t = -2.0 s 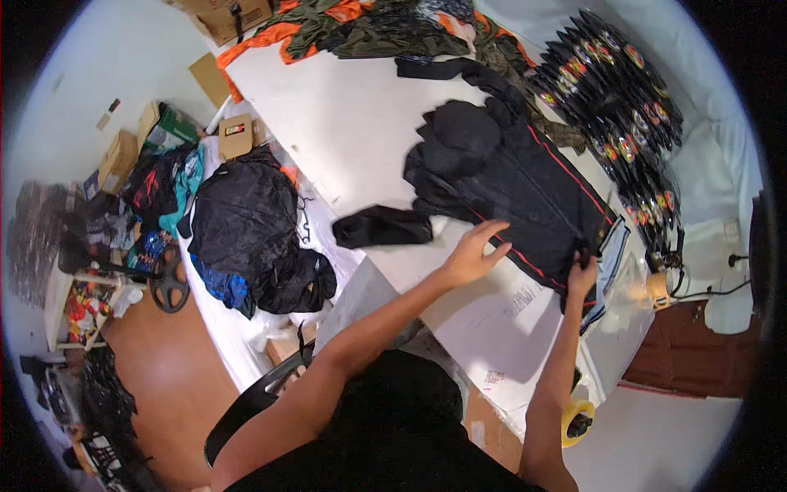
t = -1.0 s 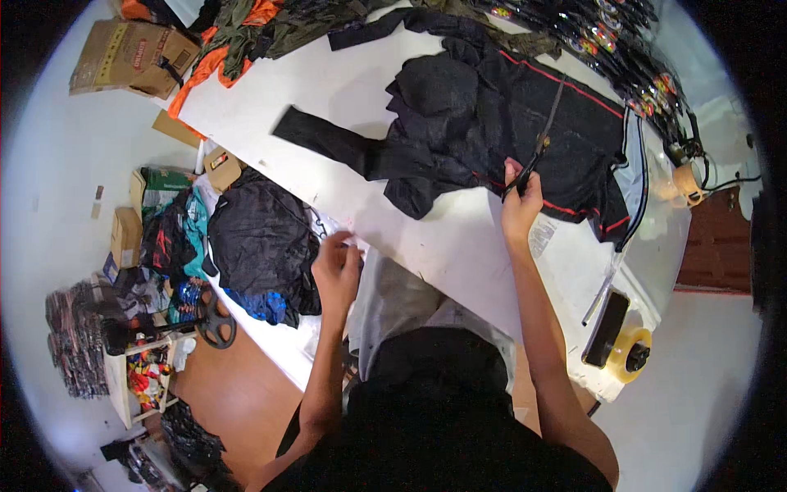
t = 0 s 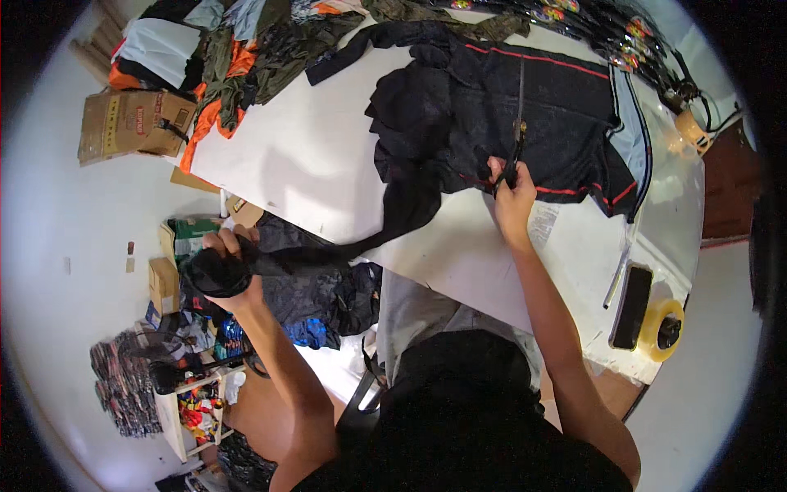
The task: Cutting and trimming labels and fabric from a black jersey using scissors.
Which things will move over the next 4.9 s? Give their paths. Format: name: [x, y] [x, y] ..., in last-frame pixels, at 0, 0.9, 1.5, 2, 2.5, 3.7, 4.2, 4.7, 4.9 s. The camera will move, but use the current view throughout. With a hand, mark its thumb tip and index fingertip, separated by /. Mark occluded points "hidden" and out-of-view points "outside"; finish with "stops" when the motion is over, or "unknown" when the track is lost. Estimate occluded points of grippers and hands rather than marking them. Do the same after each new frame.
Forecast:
large black-handled scissors: [520, 129] [479, 159] [486, 185] [502, 205] [515, 198] [551, 203] [564, 199] [530, 265] [537, 278]
black jersey with red piping: [473, 121] [493, 131] [487, 139] [481, 142] [483, 145] [478, 154] [475, 155] [471, 147] [479, 143]
left hand: [201, 258]/[217, 260] [418, 256]/[417, 246] [430, 277]/[435, 266] [440, 275]/[436, 266] [420, 260]/[442, 254] [463, 287]/[440, 244] [459, 270]/[435, 232] [437, 247]/[407, 203] [435, 243]/[404, 194]
right hand: [496, 163]/[498, 165] [482, 211]/[470, 225] [472, 252]/[488, 257] [471, 285]/[484, 278] [476, 271]/[490, 262] [478, 280]/[506, 272] [495, 266]/[522, 266] [494, 342]/[527, 311] [503, 340]/[536, 301]

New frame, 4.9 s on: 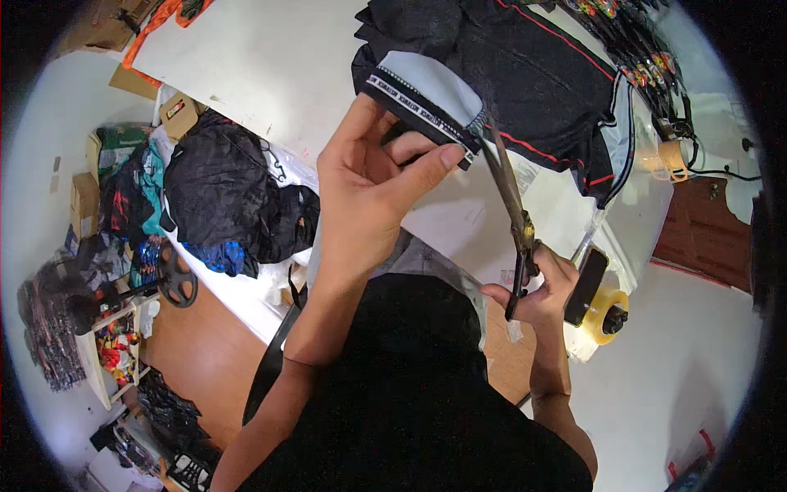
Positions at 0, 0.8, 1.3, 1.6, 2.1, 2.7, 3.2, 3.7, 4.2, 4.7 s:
large black-handled scissors: [524, 229] [544, 233] [557, 228] [539, 206] [583, 139] [583, 156] [584, 153] [586, 158] [567, 159] [538, 204]
black jersey with red piping: [492, 74] [493, 87] [492, 86] [494, 81] [499, 74] [515, 81] [519, 85] [512, 83] [510, 82] [502, 81]
left hand: [454, 152]/[425, 85] [461, 159]/[431, 85] [462, 158]/[432, 86] [461, 169]/[434, 95] [463, 197]/[445, 132] [460, 199]/[443, 136] [466, 206]/[447, 137] [453, 194]/[426, 127] [472, 207]/[432, 125] [464, 213]/[424, 116]
right hand: [476, 289]/[518, 253] [506, 265]/[552, 272] [517, 263]/[556, 276] [494, 264]/[525, 261] [498, 194]/[525, 210] [495, 208]/[522, 226] [491, 212]/[521, 225] [492, 227]/[525, 238] [469, 232]/[503, 243] [491, 290]/[509, 275]

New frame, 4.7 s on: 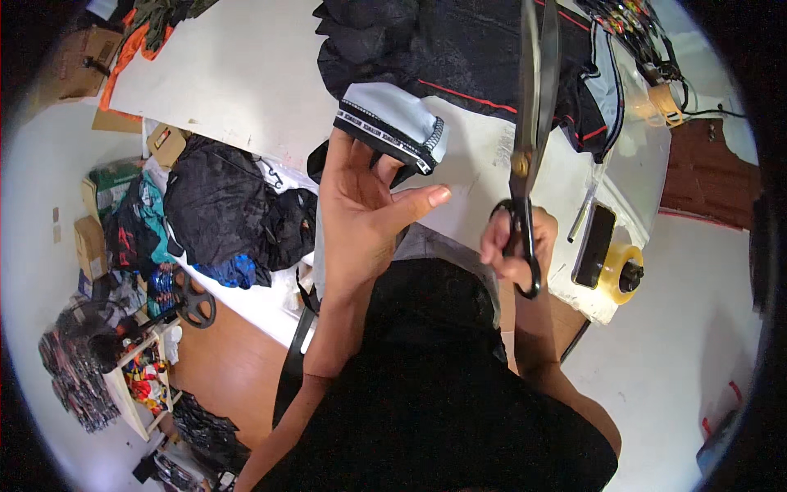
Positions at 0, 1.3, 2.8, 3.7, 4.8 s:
large black-handled scissors: [521, 166] [502, 256] [521, 189] [456, 99] [520, 62]
black jersey with red piping: [453, 47] [448, 57] [448, 53] [440, 52] [473, 18]
left hand: [441, 189]/[382, 100] [421, 195]/[347, 87] [443, 208]/[383, 101] [390, 212]/[401, 211] [105, 156]/[109, 141]
right hand: [487, 264]/[505, 245] [541, 334]/[515, 284] [529, 282]/[522, 257] [435, 224]/[461, 197] [476, 96]/[492, 124]

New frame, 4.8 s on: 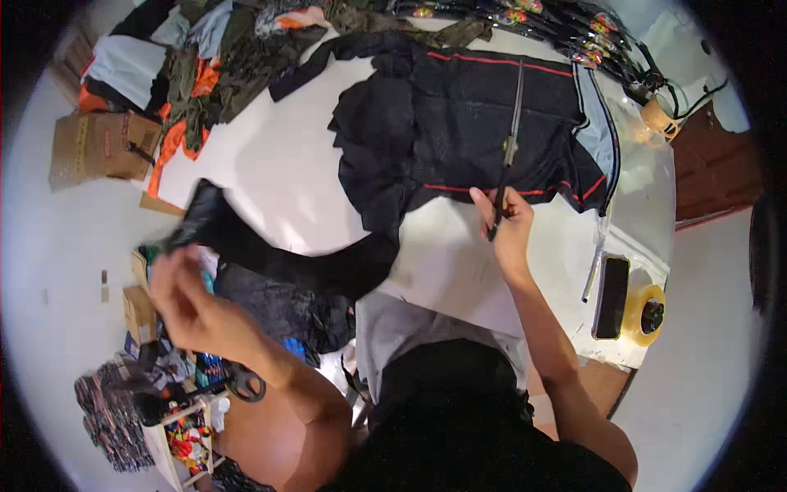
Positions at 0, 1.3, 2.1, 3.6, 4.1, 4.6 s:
large black-handled scissors: [509, 148] [491, 136] [531, 136] [473, 191] [501, 190] [483, 193]
black jersey with red piping: [449, 133] [440, 135] [452, 130] [437, 142] [439, 148] [436, 154]
left hand: [179, 267]/[181, 255] [297, 69]/[293, 68] [426, 239]/[418, 224] [441, 235]/[445, 227] [429, 238]/[437, 231] [428, 242]/[443, 235]
right hand: [476, 191]/[494, 213] [467, 168]/[474, 188] [495, 162]/[497, 182] [458, 258]/[469, 243] [472, 245]/[479, 246] [470, 263]/[475, 260]

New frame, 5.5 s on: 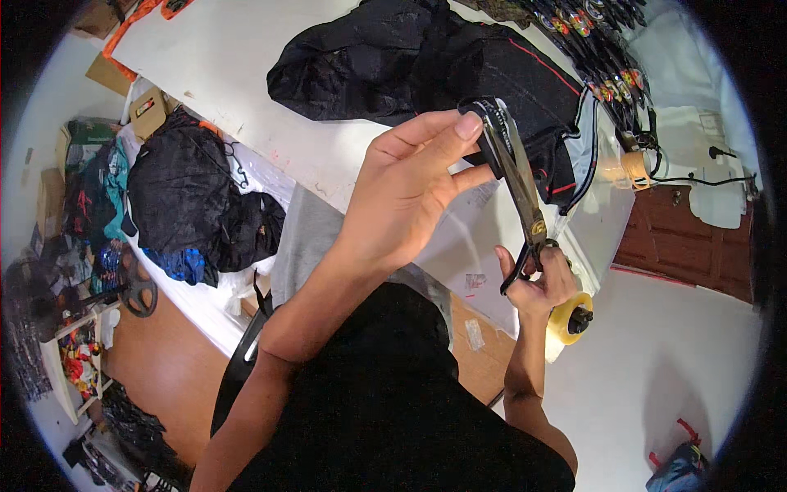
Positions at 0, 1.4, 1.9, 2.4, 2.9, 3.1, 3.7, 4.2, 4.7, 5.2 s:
large black-handled scissors: [535, 229] [543, 229] [647, 182] [624, 163] [602, 163] [554, 139] [533, 115] [584, 180] [560, 216] [551, 247]
black jersey with red piping: [433, 71] [440, 75] [460, 78] [468, 83] [480, 88] [477, 90] [477, 97] [472, 91] [458, 72] [450, 67]
left hand: [464, 130]/[483, 120] [472, 134]/[472, 113] [488, 178]/[495, 157] [483, 187]/[493, 169] [474, 215]/[470, 165] [461, 218]/[452, 164] [471, 233]/[475, 243] [503, 192]/[513, 188] [512, 176]/[504, 139] [520, 177]/[515, 100]
right hand: [499, 248]/[535, 253] [505, 249]/[536, 260] [504, 185]/[545, 209] [521, 198]/[553, 224] [502, 209]/[536, 228] [480, 212]/[514, 214] [485, 190]/[503, 202] [527, 230]/[542, 245] [508, 271]/[534, 274] [501, 296]/[533, 282]

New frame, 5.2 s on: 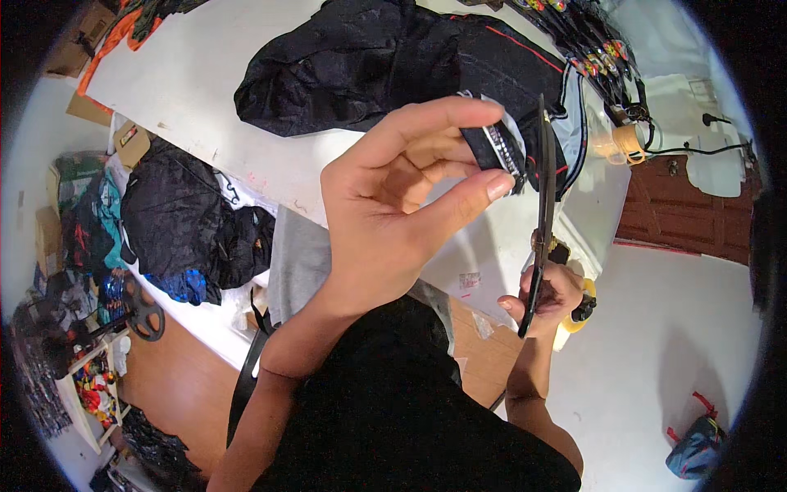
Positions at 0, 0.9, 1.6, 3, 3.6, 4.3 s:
large black-handled scissors: [542, 242] [546, 248] [550, 246] [546, 249] [546, 242] [658, 157]
black jersey with red piping: [408, 66] [435, 65] [434, 66] [437, 72] [436, 73] [463, 77]
left hand: [492, 184]/[477, 98] [490, 174]/[475, 67] [491, 167]/[477, 65] [493, 183]/[488, 83] [495, 185]/[490, 87] [500, 211]/[495, 115]
right hand: [492, 299]/[527, 280] [498, 289]/[540, 280] [505, 277]/[546, 277] [499, 276]/[544, 291] [502, 271]/[540, 287] [523, 216]/[564, 227]

